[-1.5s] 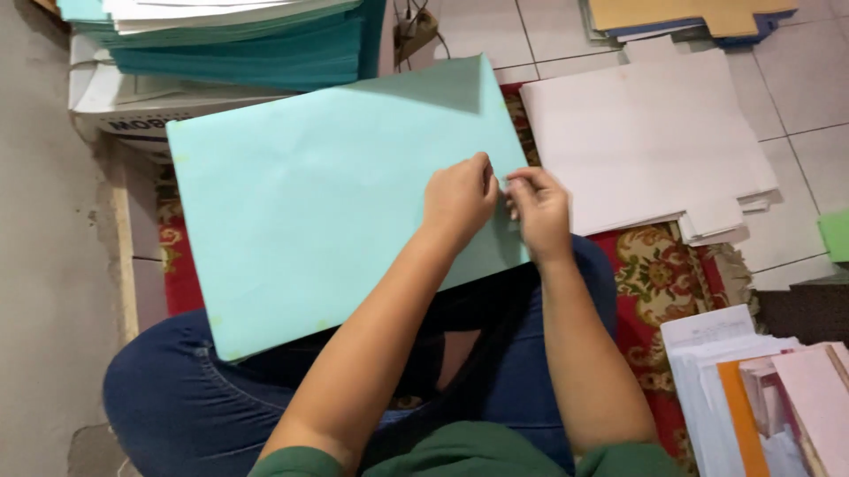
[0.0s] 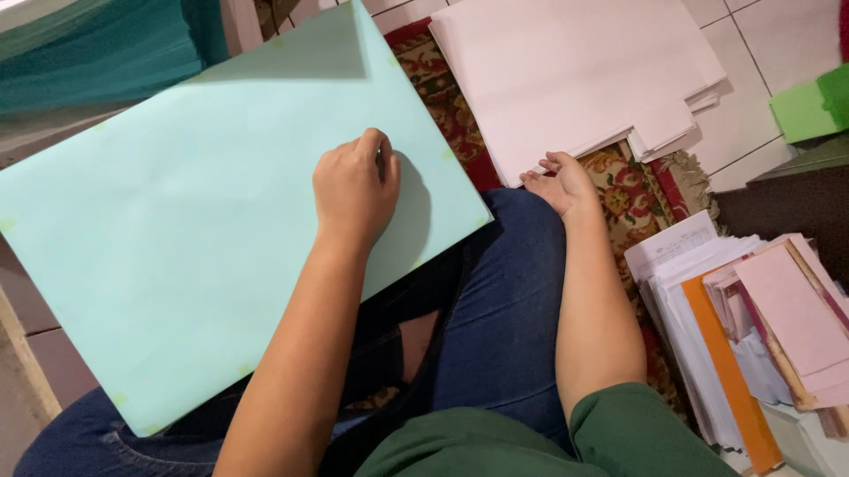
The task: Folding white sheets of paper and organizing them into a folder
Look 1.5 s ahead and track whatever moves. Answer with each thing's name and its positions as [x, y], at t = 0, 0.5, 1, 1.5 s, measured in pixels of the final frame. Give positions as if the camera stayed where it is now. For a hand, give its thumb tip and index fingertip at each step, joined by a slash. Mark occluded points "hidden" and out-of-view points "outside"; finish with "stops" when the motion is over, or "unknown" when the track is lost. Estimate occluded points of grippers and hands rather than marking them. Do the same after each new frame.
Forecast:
right hand: [547, 153]/[543, 162] [552, 151]/[547, 159] [517, 159]/[523, 149] [502, 167]/[518, 157]

